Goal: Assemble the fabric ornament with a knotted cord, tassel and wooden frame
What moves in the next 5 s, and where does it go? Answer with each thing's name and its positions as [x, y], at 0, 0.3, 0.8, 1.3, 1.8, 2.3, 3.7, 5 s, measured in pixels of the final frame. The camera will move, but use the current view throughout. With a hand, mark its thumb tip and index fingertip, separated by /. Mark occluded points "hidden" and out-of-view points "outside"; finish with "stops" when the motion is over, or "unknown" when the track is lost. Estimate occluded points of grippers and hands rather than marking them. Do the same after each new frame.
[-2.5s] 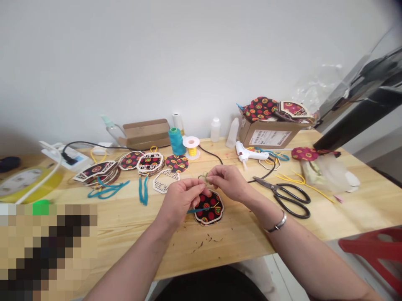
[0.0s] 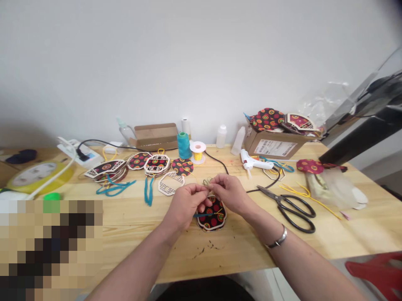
left hand: [212, 191]/[210, 194] [211, 193]/[212, 186] [210, 191]/[211, 193] [211, 190]/[213, 190] [214, 187]/[212, 194] [210, 187]/[210, 191] [209, 185]/[208, 190] [207, 183]/[205, 186]

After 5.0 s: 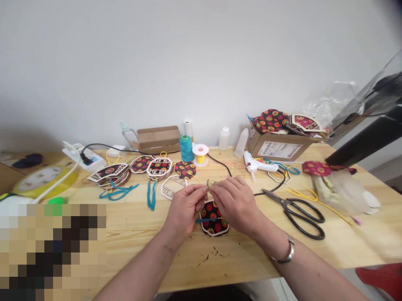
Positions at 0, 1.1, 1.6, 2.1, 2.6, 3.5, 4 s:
olive green knotted cord: [209, 184] [205, 183] [205, 183] [214, 192] [216, 184] [213, 186] [212, 187]
left hand: [210, 187]/[209, 191] [206, 184]/[198, 194] [208, 184]/[200, 194] [217, 190]/[214, 200] [220, 197]/[218, 205] [218, 192]/[215, 200] [216, 192]/[212, 202]
right hand: [215, 192]/[212, 193] [208, 201]/[204, 191] [209, 201]/[204, 196] [212, 183]/[219, 195] [217, 180]/[223, 188] [211, 189]/[213, 199] [212, 191]/[216, 193]

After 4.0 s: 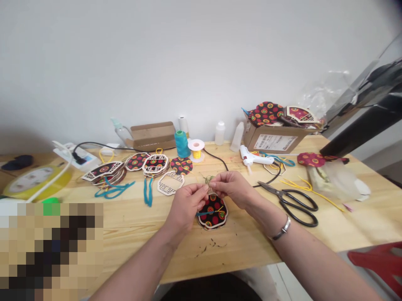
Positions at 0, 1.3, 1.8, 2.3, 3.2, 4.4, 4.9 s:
left hand: [212, 186]/[209, 196] [212, 188]/[210, 194] [212, 187]/[212, 193] [214, 187]/[214, 190] [209, 184]/[209, 187] [208, 184]/[207, 189] [208, 184]/[209, 185]

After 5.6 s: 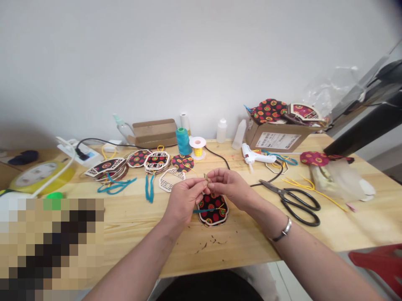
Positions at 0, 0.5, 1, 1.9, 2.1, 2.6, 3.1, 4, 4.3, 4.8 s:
olive green knotted cord: [206, 178] [208, 179] [206, 183] [208, 180] [209, 179] [211, 179] [208, 180] [212, 179] [215, 183] [218, 186]
left hand: [210, 182]/[211, 184] [210, 182]/[210, 186] [211, 188]/[212, 195] [212, 189]/[212, 195] [212, 187]/[212, 194] [211, 182]/[210, 189] [212, 190]/[216, 192] [207, 184]/[212, 170] [212, 188]/[220, 178] [213, 193]/[223, 189]
right hand: [207, 187]/[208, 178] [209, 183]/[211, 176] [207, 185]/[208, 184] [208, 185]/[213, 189] [209, 183]/[213, 188] [214, 177]/[217, 182] [210, 179]/[214, 184] [210, 186]/[218, 189] [212, 188]/[220, 192] [217, 192]/[221, 193]

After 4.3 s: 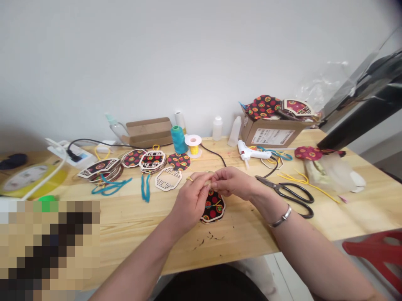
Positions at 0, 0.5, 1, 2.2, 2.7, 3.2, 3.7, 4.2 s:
olive green knotted cord: [211, 180] [214, 183] [213, 183] [205, 177] [203, 174] [201, 173] [202, 176] [202, 176]
black scissors: [285, 191] [285, 191] [285, 191] [285, 191] [285, 191] [285, 191] [281, 192] [274, 206]
left hand: [207, 185]/[216, 175] [209, 190]/[219, 185] [207, 193]/[217, 186] [209, 180]/[211, 183] [204, 178]/[204, 179] [202, 177]/[201, 178] [206, 179]/[203, 180] [204, 179]/[204, 181]
right hand: [208, 186]/[216, 189] [213, 189]/[217, 189] [211, 189]/[215, 190] [205, 176]/[208, 180] outside unknown

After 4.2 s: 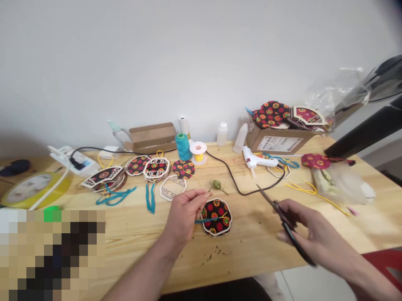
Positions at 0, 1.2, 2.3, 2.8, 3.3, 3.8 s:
olive green knotted cord: [210, 190] [212, 194] [200, 184] stops
black scissors: [286, 223] [236, 214] [300, 204] [305, 208] stops
teal tassel with yellow tie: [206, 220] [206, 220] [206, 220] [203, 221] [215, 206] [257, 196]
left hand: [213, 193]/[212, 194] [214, 200]/[218, 195] [200, 187]/[200, 187] [193, 188]/[195, 186] [195, 190]/[196, 189] [198, 191]/[198, 191]
right hand: [275, 226]/[282, 220] [228, 217]/[242, 220] [297, 199]/[296, 198] [229, 214]/[226, 218] [233, 202]/[230, 207] [263, 207]/[262, 203]

